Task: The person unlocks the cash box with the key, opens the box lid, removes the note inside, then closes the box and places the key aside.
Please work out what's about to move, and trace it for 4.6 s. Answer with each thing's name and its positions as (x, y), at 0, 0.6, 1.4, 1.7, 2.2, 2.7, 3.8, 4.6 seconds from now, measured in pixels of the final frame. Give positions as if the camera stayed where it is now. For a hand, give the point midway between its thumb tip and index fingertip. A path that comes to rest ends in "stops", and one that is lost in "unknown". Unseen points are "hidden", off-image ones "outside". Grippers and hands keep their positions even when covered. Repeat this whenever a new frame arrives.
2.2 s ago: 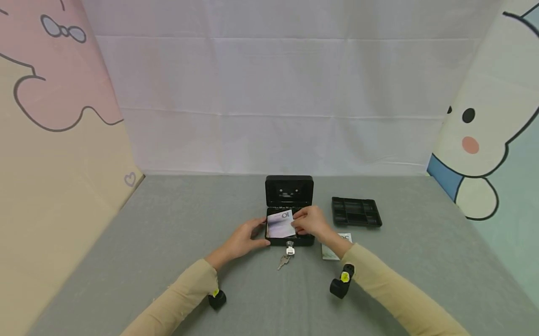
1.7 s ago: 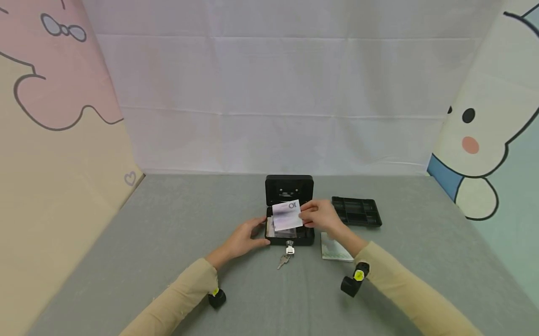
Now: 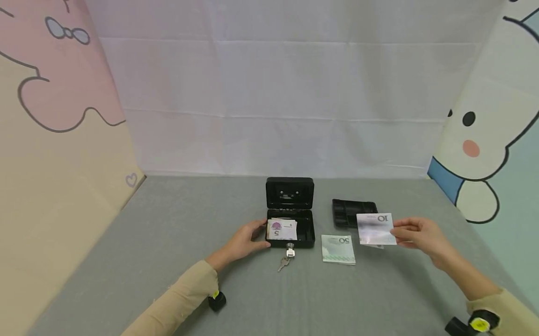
folded bluish-purple 10 banknote: (376, 229) (376, 245) (370, 250) stops
right hand: (391, 227) (388, 244) (383, 250) (386, 243) (372, 221) (322, 220) (288, 225) (289, 224)

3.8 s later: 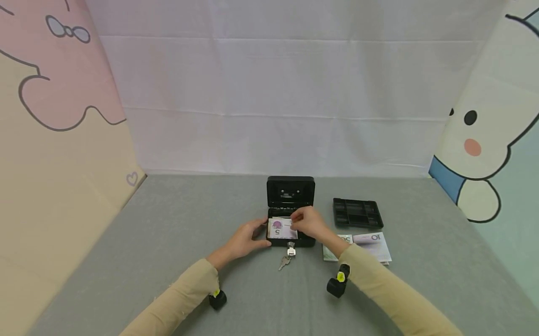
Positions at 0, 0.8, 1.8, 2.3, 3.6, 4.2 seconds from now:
folded purple 5 banknote: (283, 229) (283, 228) (283, 227) (283, 227) (312, 216) (357, 222)
right hand: (289, 224) (289, 223) (289, 222) (289, 222) (321, 206) (367, 213)

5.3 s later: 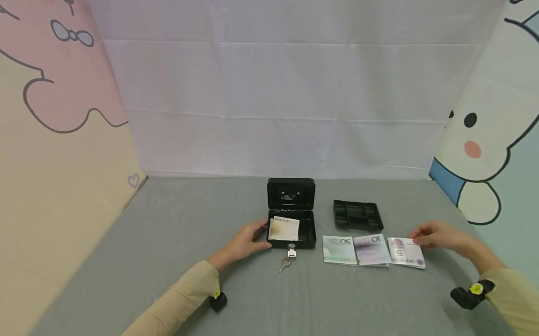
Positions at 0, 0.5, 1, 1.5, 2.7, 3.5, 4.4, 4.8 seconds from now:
right hand: (409, 241) (405, 242) (407, 234) (381, 216) (297, 223) (295, 222) (292, 221) (294, 216)

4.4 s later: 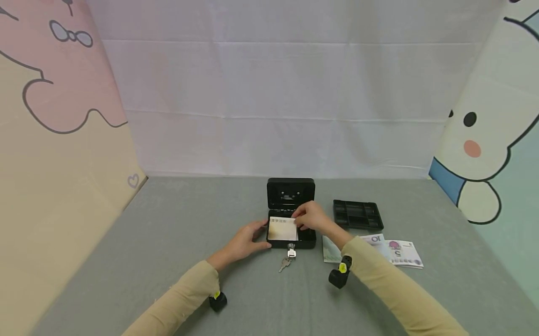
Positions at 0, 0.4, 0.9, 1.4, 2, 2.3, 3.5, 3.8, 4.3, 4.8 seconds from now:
folded yellow-brown banknote: (283, 229) (284, 226) (291, 219) (318, 219) (354, 259) (352, 275) (344, 282) stops
right hand: (292, 221) (294, 216) (302, 208) (331, 208) (361, 243) (359, 258) (353, 256) (343, 240) (311, 221) (297, 223)

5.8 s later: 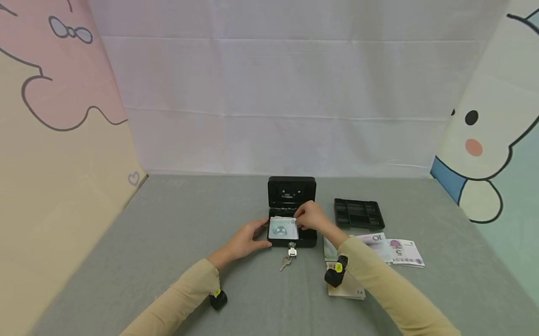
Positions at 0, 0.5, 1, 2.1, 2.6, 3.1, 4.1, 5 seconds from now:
folded pale green banknote: (284, 228) (284, 227) (291, 219) (364, 239) (391, 265) (387, 277) (384, 281) (388, 274)
right hand: (294, 220) (294, 217) (302, 208) (376, 225) (402, 250) (397, 262) (392, 268) (365, 224)

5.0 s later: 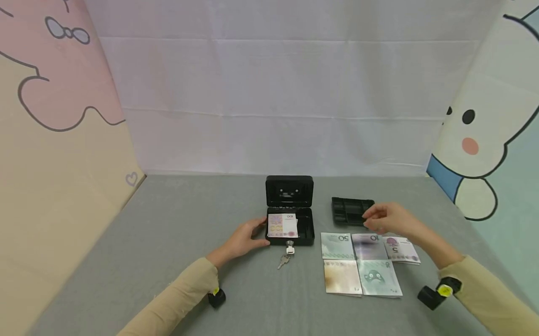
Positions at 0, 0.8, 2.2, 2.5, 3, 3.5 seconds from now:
right hand: (362, 223) (303, 215) (295, 225) (292, 218) (292, 219) (296, 214)

